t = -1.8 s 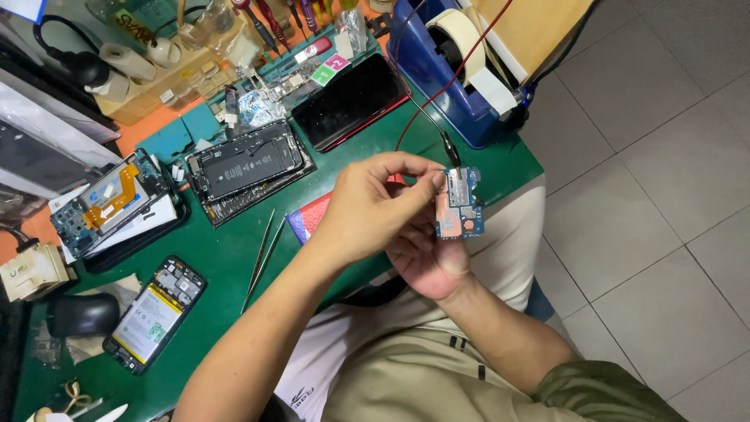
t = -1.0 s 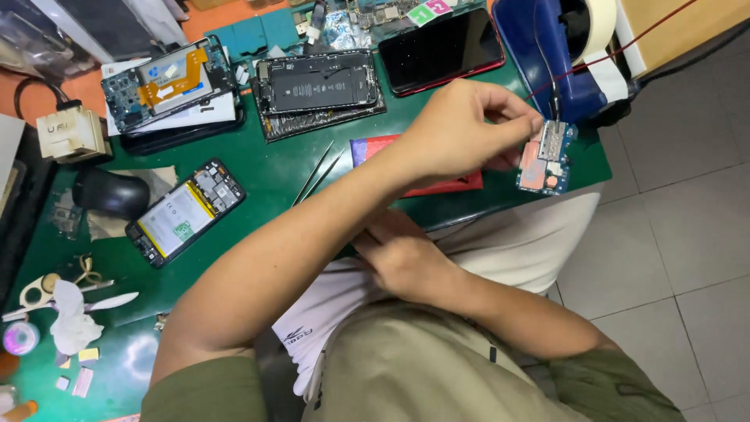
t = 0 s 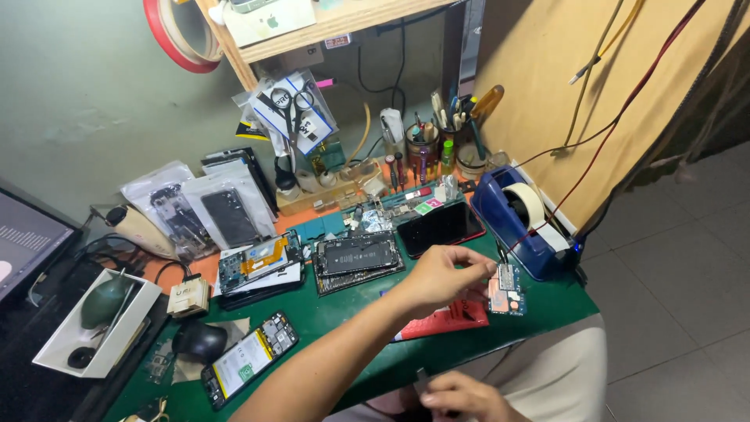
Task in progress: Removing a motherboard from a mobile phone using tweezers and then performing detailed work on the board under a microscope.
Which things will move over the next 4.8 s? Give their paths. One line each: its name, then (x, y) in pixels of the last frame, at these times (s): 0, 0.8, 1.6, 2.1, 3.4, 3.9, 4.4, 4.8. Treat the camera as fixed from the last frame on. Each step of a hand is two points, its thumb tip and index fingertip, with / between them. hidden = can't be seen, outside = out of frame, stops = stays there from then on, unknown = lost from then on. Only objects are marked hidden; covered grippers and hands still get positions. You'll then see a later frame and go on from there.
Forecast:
long metal tweezers: (422, 381) (538, 413) (542, 374) (536, 373) (525, 380) (522, 380) (527, 382) (542, 390)
right hand: outside/(426, 403) (515, 390)/(494, 373) (507, 333)/(510, 335) (514, 333)/(505, 329) (520, 350)/(499, 332) (510, 344)/(496, 332) stops

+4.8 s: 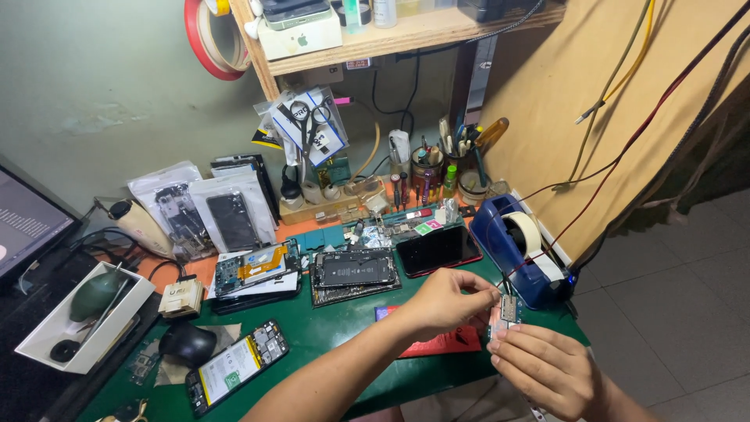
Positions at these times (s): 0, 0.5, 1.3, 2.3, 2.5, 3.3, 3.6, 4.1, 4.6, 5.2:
small blue phone motherboard: (505, 316) (504, 318) (502, 317) (494, 314) (490, 312) (481, 314) (467, 310) (405, 324) (392, 357) (393, 357)
long metal tweezers: (536, 413) outside outside (534, 335) (528, 331) (521, 318) stops
black alligator clip lead: (506, 284) (506, 285) (500, 282) (492, 280) (488, 277) (479, 276) (471, 273) (415, 300) (427, 330) (455, 323)
red test lead with metal probe: hidden hidden hidden hidden hidden hidden hidden (464, 286) (429, 299) (429, 299)
left hand: (501, 291)/(497, 304) (499, 292)/(497, 305) (493, 295)/(494, 295) (482, 290)/(485, 291) (480, 291)/(483, 291) (472, 288)/(474, 295) (457, 285)/(462, 289) (424, 337)/(422, 309) (379, 317)/(418, 356) (389, 318)/(421, 358)
right hand: (503, 371)/(490, 359) (508, 377)/(491, 361) (537, 359)/(557, 367) (540, 355)/(544, 338) (531, 350)/(538, 334) (479, 337)/(475, 319) (482, 321)/(477, 307) (472, 300)/(469, 291) (419, 333)/(418, 330) (445, 322)/(445, 322)

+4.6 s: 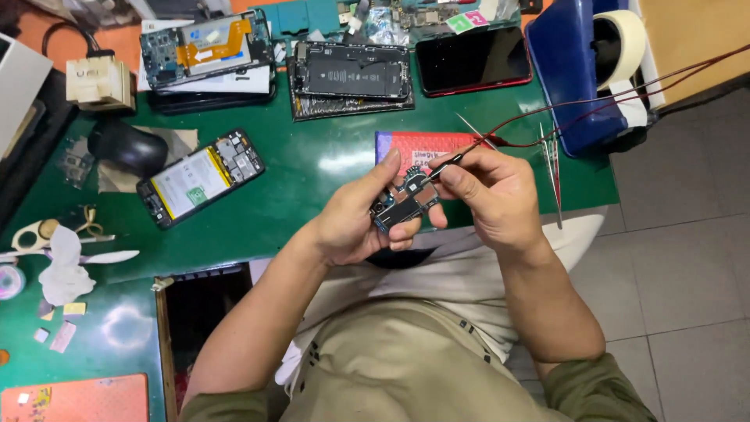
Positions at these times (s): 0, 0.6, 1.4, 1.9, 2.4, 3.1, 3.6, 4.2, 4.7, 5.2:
small blue phone motherboard: (405, 199) (409, 202) (419, 165) (384, 177) (366, 182) (365, 184) (370, 183) (282, 247) outside outside
black alligator clip lead: (446, 165) (480, 160) (512, 144) (465, 144) (457, 155) (469, 156) (470, 155) (470, 155) hidden hidden
left hand: (393, 143)/(439, 202) (405, 146)/(439, 202) (424, 167)/(426, 138) (386, 187)/(391, 153) (358, 212)/(355, 146) (353, 201)/(334, 149) (357, 200)/(344, 155) (265, 291)/(226, 296) outside outside
right hand: (441, 170)/(438, 166) (475, 159)/(474, 159) (505, 146)/(510, 144) (481, 147)/(481, 139) (442, 162)/(446, 144) (448, 160)/(450, 151) (457, 166)/(455, 159) (441, 206)/(434, 194) (192, 328)/(185, 332) (209, 325)/(206, 328)

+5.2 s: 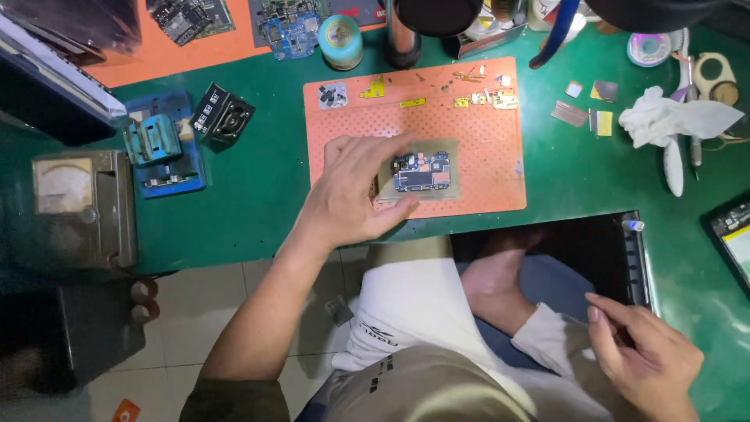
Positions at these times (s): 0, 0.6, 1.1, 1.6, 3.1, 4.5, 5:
blue and yellow solder wire spool: hidden outside outside (330, 48) (407, 215) (356, 205) (340, 181)
left hand: (417, 200)/(410, 140) (399, 188)/(388, 146) unknown
right hand: (598, 307)/(592, 302) (586, 313)/(584, 300) (586, 308)/(582, 302) (565, 310)/(567, 300) (438, 229)/(438, 223) unknown

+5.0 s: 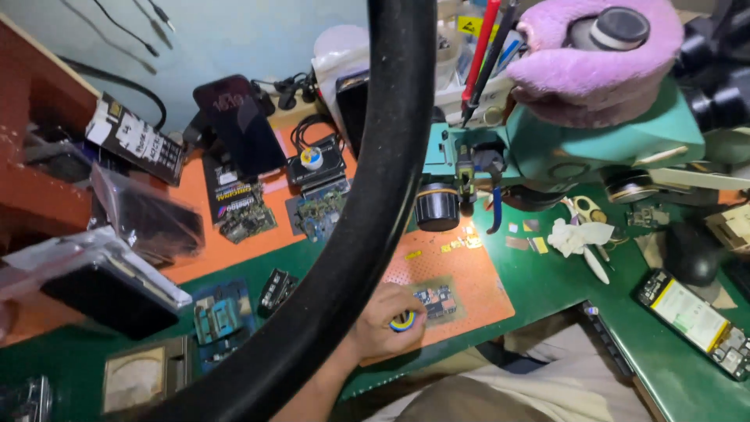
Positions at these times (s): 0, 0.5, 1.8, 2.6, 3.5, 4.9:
blue and yellow solder wire spool: (403, 319) (408, 318) (427, 307) stops
left hand: (424, 312)/(423, 315) (431, 312)/(429, 309) (442, 297)/(435, 297) stops
right hand: (704, 90)/(689, 85) (622, 288)/(605, 271) (484, 332)/(485, 315) (475, 323)/(476, 310) stops

